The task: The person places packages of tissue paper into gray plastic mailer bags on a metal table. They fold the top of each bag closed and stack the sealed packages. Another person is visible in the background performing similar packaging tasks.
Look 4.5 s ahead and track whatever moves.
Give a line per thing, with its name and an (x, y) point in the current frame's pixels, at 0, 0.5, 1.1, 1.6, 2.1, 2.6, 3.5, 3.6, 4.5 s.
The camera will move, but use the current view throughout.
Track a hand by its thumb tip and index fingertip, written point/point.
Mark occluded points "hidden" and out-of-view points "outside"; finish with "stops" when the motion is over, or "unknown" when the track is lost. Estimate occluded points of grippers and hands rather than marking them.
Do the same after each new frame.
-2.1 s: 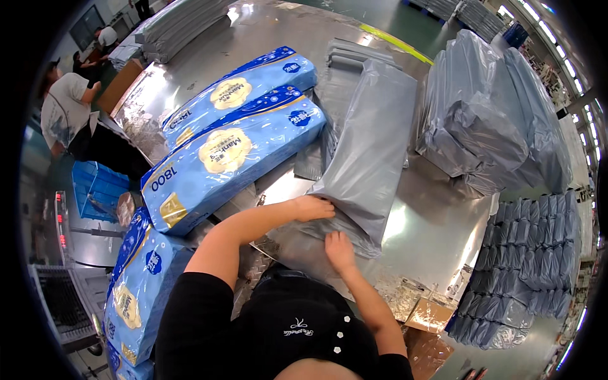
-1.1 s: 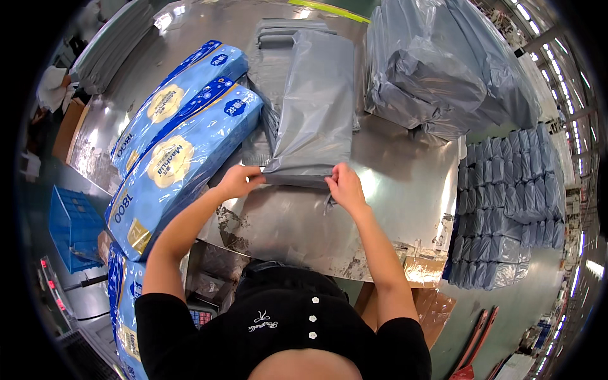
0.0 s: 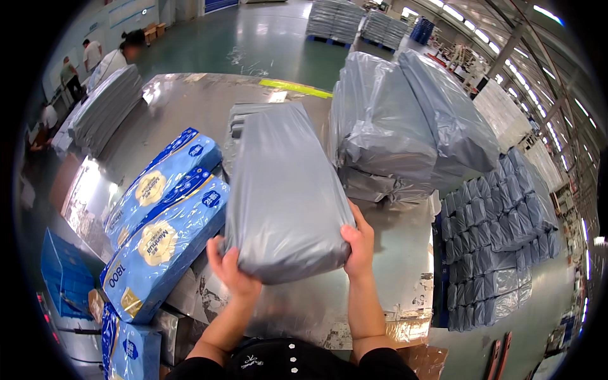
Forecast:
filled gray mailer bag: (283, 195) (414, 98) (353, 126) (407, 89) stops
blue tissue paper pack: (163, 245) (163, 245) (173, 245) (149, 258) (158, 247) (173, 242) (373, 252) (366, 265) (371, 274)
blue tissue paper pack: (131, 353) (131, 353) (131, 353) (131, 353) (131, 353) (131, 353) (131, 353) (131, 353) (76, 218)
left hand: (230, 250)/(224, 237) (380, 92)/(364, 95) (145, 222)/(137, 231) (130, 230)/(135, 252) (169, 289)/(149, 243) (168, 269)/(158, 231) (229, 266)/(224, 238) (198, 265)/(191, 240) unknown
right hand: (346, 227)/(341, 199) (471, 148)/(471, 143) (380, 148)/(376, 158) (218, 271)/(211, 257) (230, 266)/(227, 267) (279, 309)/(278, 310) (388, 300)/(413, 261) (383, 300)/(404, 262) (368, 283)/(387, 255)

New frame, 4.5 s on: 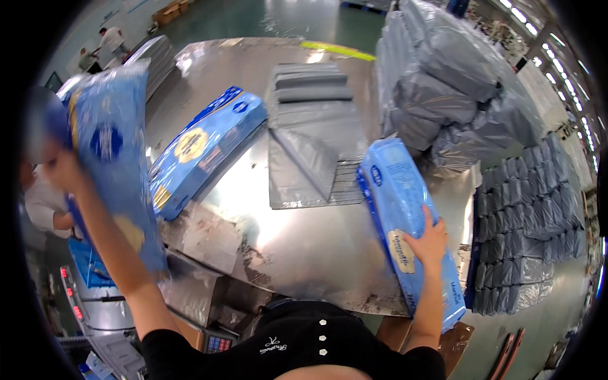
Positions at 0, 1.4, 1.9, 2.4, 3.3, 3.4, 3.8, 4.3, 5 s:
blue tissue paper pack: (410, 228) (395, 220) (344, 208) (326, 189) (331, 306) (324, 300) hidden hidden hidden
gray plastic mailer bag: (309, 152) (317, 124) (314, 114) (312, 101) (325, 197) (322, 194) (323, 173) (320, 181) (319, 181)
left hand: (54, 144)/(55, 154) (302, 149)/(303, 145) (284, 131)/(281, 128) (287, 123)/(284, 113) (288, 290)/(291, 288) (288, 282)/(291, 279) (288, 257)/(284, 256) (287, 264)/(289, 260) (285, 268)/(292, 265)
right hand: (408, 236)/(428, 209) (416, 237)/(425, 211) (370, 188)/(360, 191) (348, 127)/(351, 121) (366, 294)/(361, 292) (362, 292)/(359, 290) (369, 261)/(369, 260) (298, 252)/(301, 246) (293, 268)/(295, 267)

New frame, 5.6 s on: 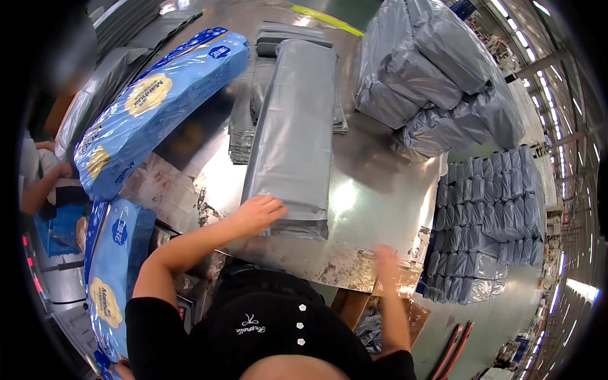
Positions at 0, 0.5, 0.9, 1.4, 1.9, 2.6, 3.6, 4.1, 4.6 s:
gray plastic mailer bag: (295, 138) (295, 130) (298, 121) (301, 122) (313, 122) (397, 237) (408, 214) (413, 204) (413, 204)
blue tissue paper pack: (116, 275) (116, 275) (116, 275) (116, 275) (116, 275) (116, 275) (129, 193) (175, 175) (353, 196)
left hand: (271, 214)/(283, 206) (260, 216)/(265, 209) (248, 196)/(243, 192) (258, 177)/(256, 177) (284, 154)/(280, 149) (357, 294)/(358, 273) (180, 199)/(176, 198) (249, 260)/(224, 219) (294, 175)/(297, 170)
right hand: (378, 259)/(376, 251) (300, 226)/(299, 220) (309, 205)/(312, 191) (339, 206)/(341, 202) (346, 170)/(340, 168) (406, 317)/(398, 306) (240, 166)/(239, 165) (272, 175)/(275, 147) (364, 246)/(389, 218)

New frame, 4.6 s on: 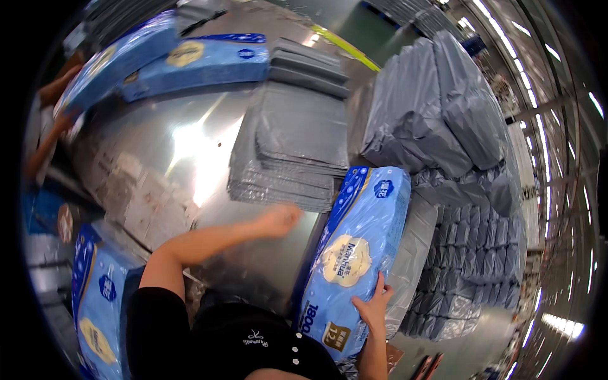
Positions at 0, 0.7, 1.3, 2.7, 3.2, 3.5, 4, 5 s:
blue tissue paper pack: (354, 258) (342, 232) (309, 188) hidden hidden hidden hidden hidden
gray plastic mailer bag: (304, 123) (309, 116) (317, 98) (307, 166) (308, 176) (307, 178) (311, 182) (321, 181)
left hand: (295, 222)/(298, 216) (291, 133)/(293, 129) (290, 119)/(292, 115) (235, 236)/(236, 237) (233, 258)/(235, 259) (227, 256)/(231, 255) (236, 261)/(240, 262) (274, 252)/(288, 250)
right hand: (354, 300)/(382, 276) (374, 288)/(366, 269) (334, 211)/(334, 206) (316, 252)/(324, 257) (262, 244)/(268, 241) (251, 260)/(253, 258) (286, 270)/(288, 271) (347, 304)/(347, 296)

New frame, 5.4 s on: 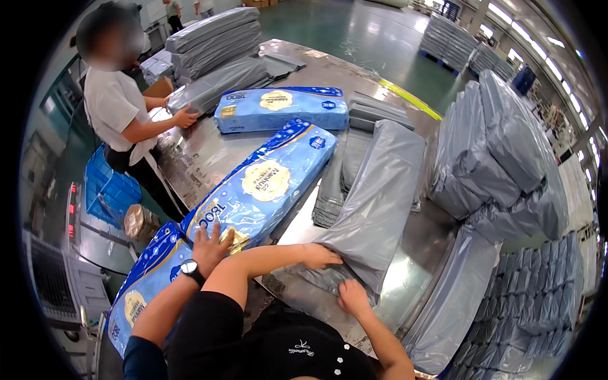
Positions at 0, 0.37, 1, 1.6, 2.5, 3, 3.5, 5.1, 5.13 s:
gray plastic mailer bag: (371, 209) (365, 200) (371, 200) (362, 206) (516, 283) (452, 312) (464, 289) stops
blue tissue paper pack: (261, 185) (261, 185) (261, 185) (261, 185) (261, 185) (261, 185) (256, 195) (398, 294) (398, 297)
left hand: (322, 267)/(341, 261) (320, 269)/(325, 260) (307, 236)/(304, 236) (342, 243)/(342, 251) (391, 359)/(419, 321) (341, 215)/(340, 198) (223, 221)/(216, 217) (344, 193)/(352, 183) (344, 197)/(351, 187)
right hand: (338, 292)/(339, 288) (350, 276)/(350, 270) (377, 284)/(384, 277) (410, 255)/(405, 248) outside (472, 338)/(478, 330) (320, 216)/(320, 216) (369, 362)/(417, 338) (359, 364)/(405, 344)

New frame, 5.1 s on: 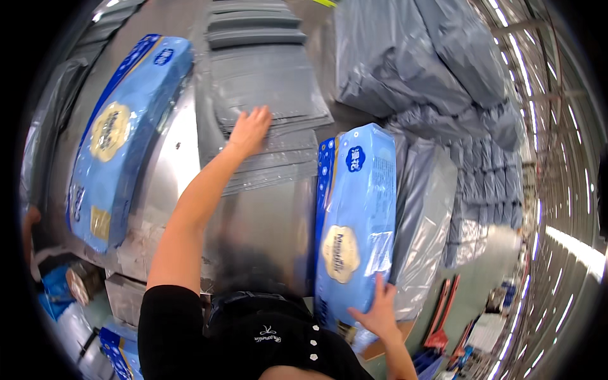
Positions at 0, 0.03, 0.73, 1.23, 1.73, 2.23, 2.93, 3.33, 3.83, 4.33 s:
blue tissue paper pack: (353, 233) (353, 234) (361, 237) (325, 247) (301, 225) (258, 171) (258, 171) hidden hidden hidden
gray plastic mailer bag: (264, 87) (268, 87) (250, 129) (247, 106) (248, 93) (246, 57) (258, 143) (247, 167) (259, 158) (255, 140)
left hand: (258, 130)/(265, 115) (258, 133)/(263, 119) (221, 171)/(220, 162) (229, 121)/(226, 116) (205, 123)/(206, 118) (208, 89)/(209, 80) (219, 226)/(219, 229) (228, 281)/(224, 280) (233, 271)/(226, 264) (218, 261)/(217, 265)
right hand: (352, 313)/(388, 277) (342, 315)/(377, 283) (368, 255)/(398, 215) (378, 266)/(357, 219) (344, 207)/(314, 181) (295, 89)/(301, 76) (310, 206)/(307, 201) (305, 266)/(303, 260) (308, 257)/(308, 253) (252, 231)/(253, 224)

